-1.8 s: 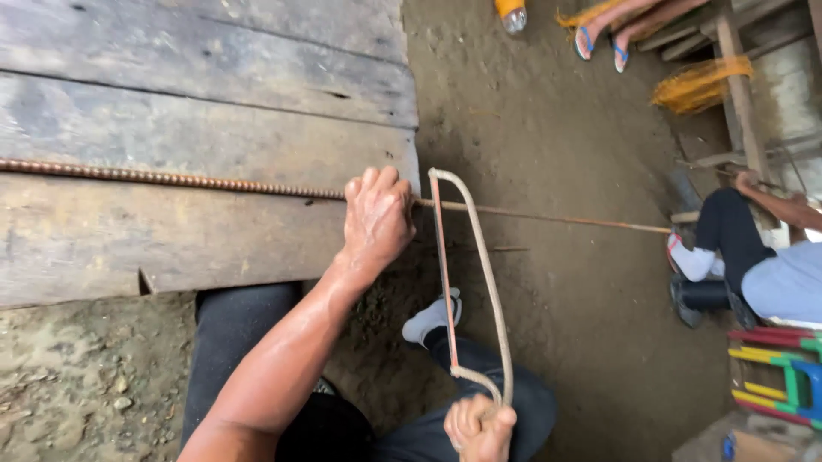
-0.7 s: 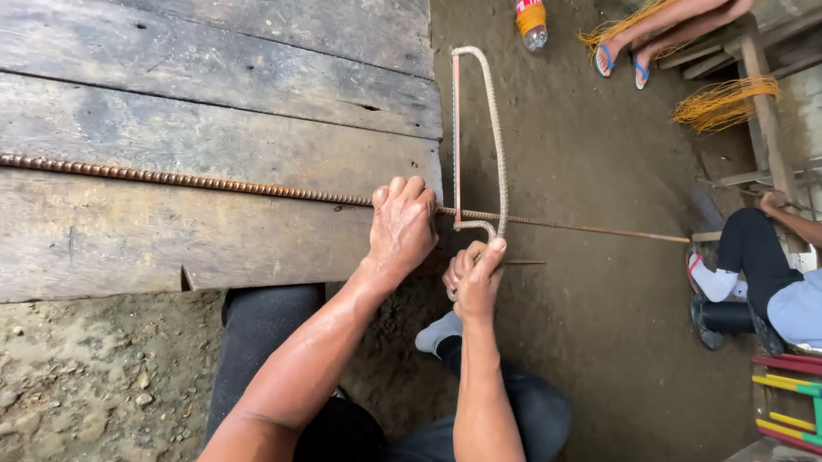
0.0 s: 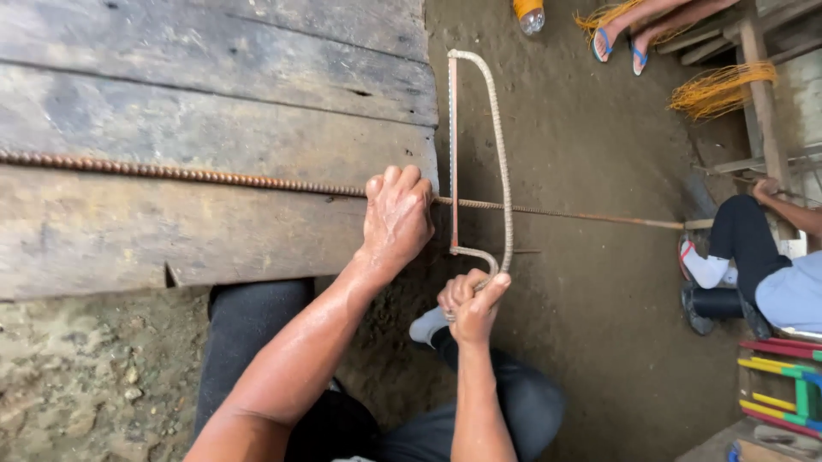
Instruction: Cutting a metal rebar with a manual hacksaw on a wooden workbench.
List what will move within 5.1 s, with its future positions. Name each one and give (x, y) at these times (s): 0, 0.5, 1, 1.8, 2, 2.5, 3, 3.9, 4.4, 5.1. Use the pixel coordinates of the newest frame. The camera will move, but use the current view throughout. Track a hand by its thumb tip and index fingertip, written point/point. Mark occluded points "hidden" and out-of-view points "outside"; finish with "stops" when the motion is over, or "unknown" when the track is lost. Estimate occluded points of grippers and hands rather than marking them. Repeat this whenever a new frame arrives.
hacksaw with bent rebar frame: (503, 167) (504, 235) (484, 275) (478, 291) (486, 300) (488, 166) (488, 177) (499, 172) (468, 281) (496, 168)
left hand: (412, 209)/(418, 207) (417, 221)/(422, 208) (427, 205)/(419, 211) (433, 198)/(420, 206) (432, 203)/(421, 211) (434, 208)/(423, 213) (435, 209)/(424, 214) (432, 201)/(424, 207) (434, 198)/(424, 204) (429, 202)/(419, 207)
right hand: (504, 278)/(470, 304) (498, 333)/(473, 357) (489, 383)/(466, 402) (475, 411)/(467, 425) (500, 420)/(482, 440) (472, 276)/(455, 298) (476, 280)/(450, 304) (482, 285)/(461, 305) (449, 394)/(447, 411) (496, 280)/(467, 308)

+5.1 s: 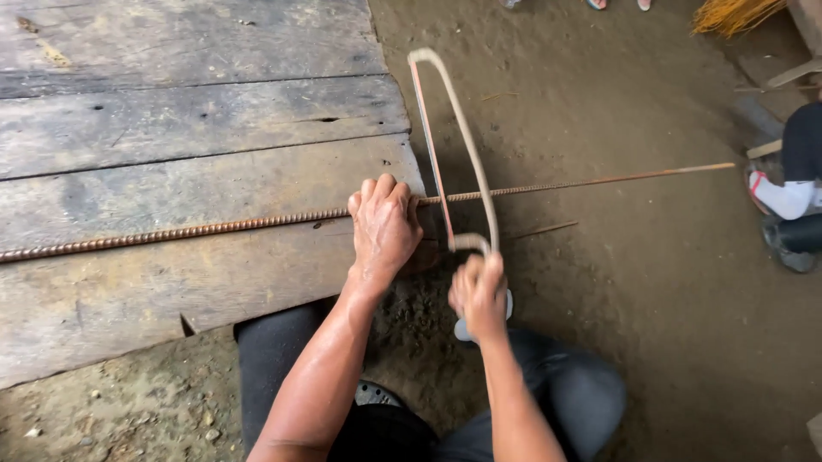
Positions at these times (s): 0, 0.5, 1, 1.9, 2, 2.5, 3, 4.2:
hacksaw with bent rebar frame: (471, 151) (467, 134) (492, 251) (482, 129) (479, 133) (492, 205) (502, 267) (466, 214)
left hand: (412, 201)/(403, 208) (401, 206)/(399, 211) (396, 214)/(400, 210) (401, 214)/(404, 208) (403, 214)/(405, 209) (400, 215)/(405, 209) (407, 206)/(405, 207) (419, 198)/(402, 207)
right hand: (497, 262)/(476, 297) (489, 222)/(469, 262) (505, 370)/(486, 396) (496, 257)/(465, 280) (488, 261)/(462, 282) (502, 322)/(480, 347) (520, 395)/(485, 411) (476, 336)/(471, 360)

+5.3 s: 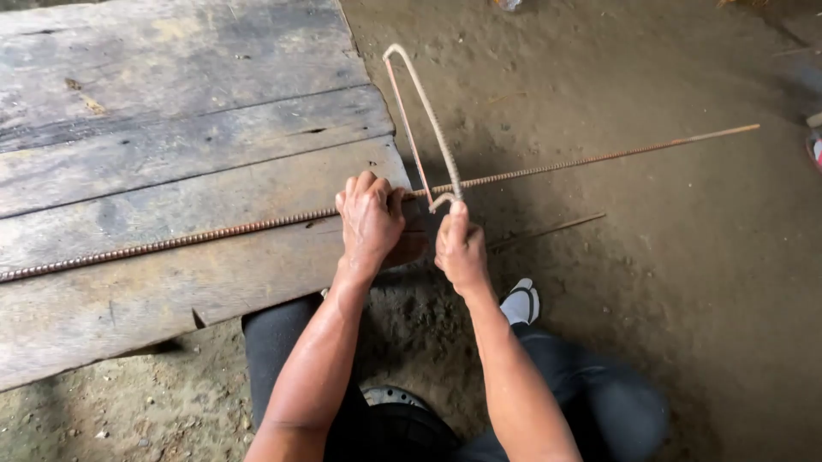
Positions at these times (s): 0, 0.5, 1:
hacksaw with bent rebar frame: (438, 133) (460, 185) (487, 256)
right hand: (454, 205)/(443, 245) (489, 285)/(483, 313) (505, 378)/(497, 396)

